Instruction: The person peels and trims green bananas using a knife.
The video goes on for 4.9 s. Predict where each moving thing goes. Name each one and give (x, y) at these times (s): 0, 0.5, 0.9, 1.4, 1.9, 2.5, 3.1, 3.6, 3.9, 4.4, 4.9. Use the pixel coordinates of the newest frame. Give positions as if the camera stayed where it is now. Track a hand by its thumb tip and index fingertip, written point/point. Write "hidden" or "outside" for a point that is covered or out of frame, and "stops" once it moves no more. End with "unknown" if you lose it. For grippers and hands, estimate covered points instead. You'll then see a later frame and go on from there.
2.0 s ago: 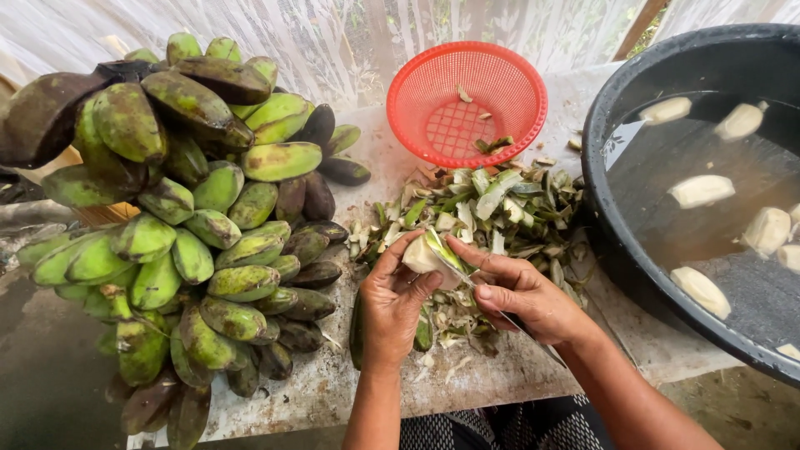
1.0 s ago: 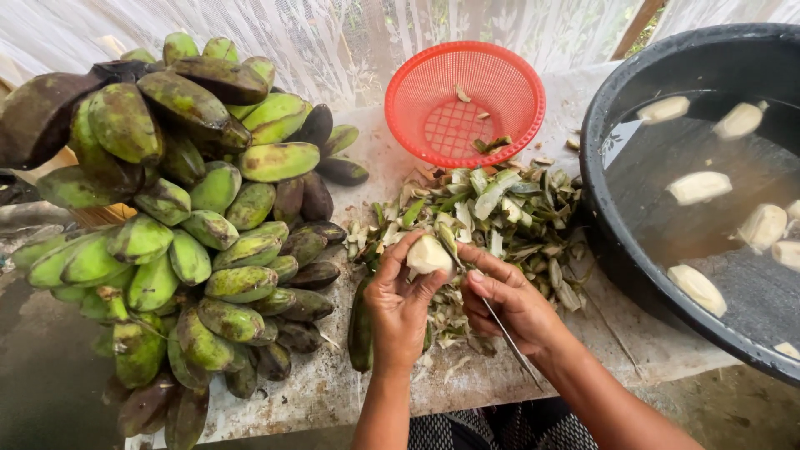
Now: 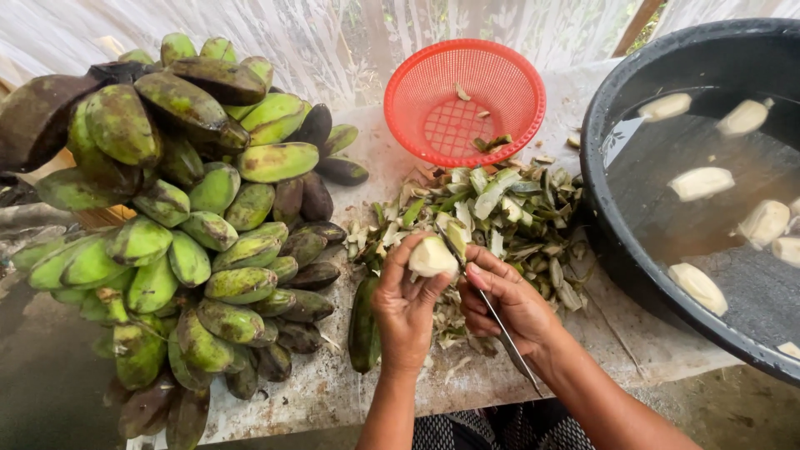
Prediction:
partly peeled banana: (432, 257) (422, 249) (421, 251) (427, 252) (416, 242) (420, 253) (430, 255) (439, 256) (424, 249) (426, 252) (413, 252)
steel kitchen knife: (490, 310) (484, 307) (491, 312) (496, 299) (483, 295) (491, 301) (464, 284) (495, 287) (491, 304) (486, 306) (473, 294)
left hand: (447, 275)/(426, 236) (414, 257)/(406, 229) (409, 259)/(411, 231) (402, 263)/(412, 232) (395, 253)/(392, 218) (404, 263)/(400, 228) (437, 269)/(423, 228) (451, 274)/(435, 234) (428, 265)/(419, 227) (440, 272)/(423, 233) (409, 263)/(403, 227)
right hand: (474, 265)/(457, 254) (474, 293)/(456, 248) (475, 293)/(459, 248) (495, 262)/(469, 249) (472, 287)/(461, 232) (484, 278)/(468, 249) (460, 298)/(445, 240) (483, 257)/(461, 251) (471, 281)/(447, 249) (473, 271)/(459, 257) (464, 295)/(448, 249)

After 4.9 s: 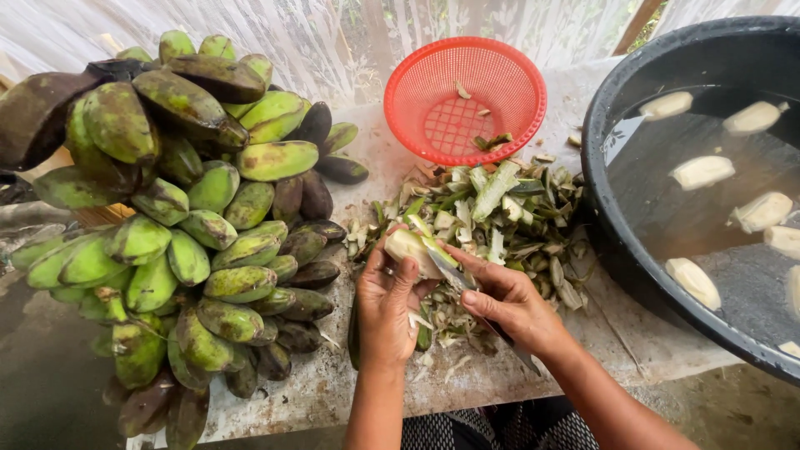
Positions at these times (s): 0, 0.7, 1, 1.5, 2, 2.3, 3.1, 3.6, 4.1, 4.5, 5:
partly peeled banana: (412, 252) (424, 250) (397, 250) (426, 258) (444, 269) (432, 259) (419, 244) (423, 248) (435, 252) (438, 274) (430, 253)
steel kitchen knife: (472, 294) (491, 293) (507, 276) (458, 297) (484, 303) (511, 293) (523, 273) (477, 283) (469, 295) (500, 269) (469, 235)
left hand: (409, 263)/(403, 228) (404, 269)/(403, 230) (377, 268)/(377, 229) (432, 276)/(411, 239) (457, 280)/(442, 256) (437, 278)/(417, 246) (403, 259)/(397, 224) (410, 261)/(405, 227) (408, 254)/(421, 216) (411, 258)/(445, 229) (419, 232)/(435, 217)
right hand: (464, 295)/(448, 250) (496, 252)/(463, 237) (502, 237)/(483, 210) (452, 308)/(444, 238) (467, 270)/(449, 252) (501, 264)/(466, 231) (527, 241)/(478, 222) (472, 289)/(465, 241) (473, 314)/(467, 244) (490, 263)/(470, 228) (474, 247)/(484, 257)

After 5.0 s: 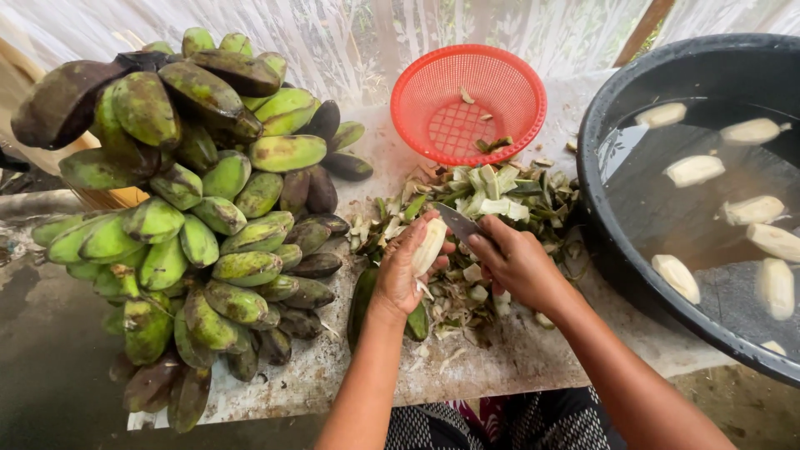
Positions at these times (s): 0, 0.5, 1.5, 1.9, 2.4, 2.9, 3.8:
partly peeled banana: (429, 246) (429, 244) (453, 230) (452, 229) (455, 228) (458, 225) (455, 214)
steel kitchen knife: (466, 229) (467, 236) (490, 243) (475, 276) (492, 242) (488, 246) (480, 245)
left hand: (419, 225)/(435, 213) (423, 217)/(439, 204) (436, 207)/(460, 197) (435, 204)/(456, 195) (433, 201)/(461, 191) (435, 196)/(467, 186) (440, 185)/(461, 172)
right hand: (471, 240)/(480, 251) (471, 246)/(485, 261) (491, 258)/(501, 269) (488, 280)/(502, 284) (500, 253)/(504, 251) (498, 259)/(507, 260) (487, 265)/(503, 263)

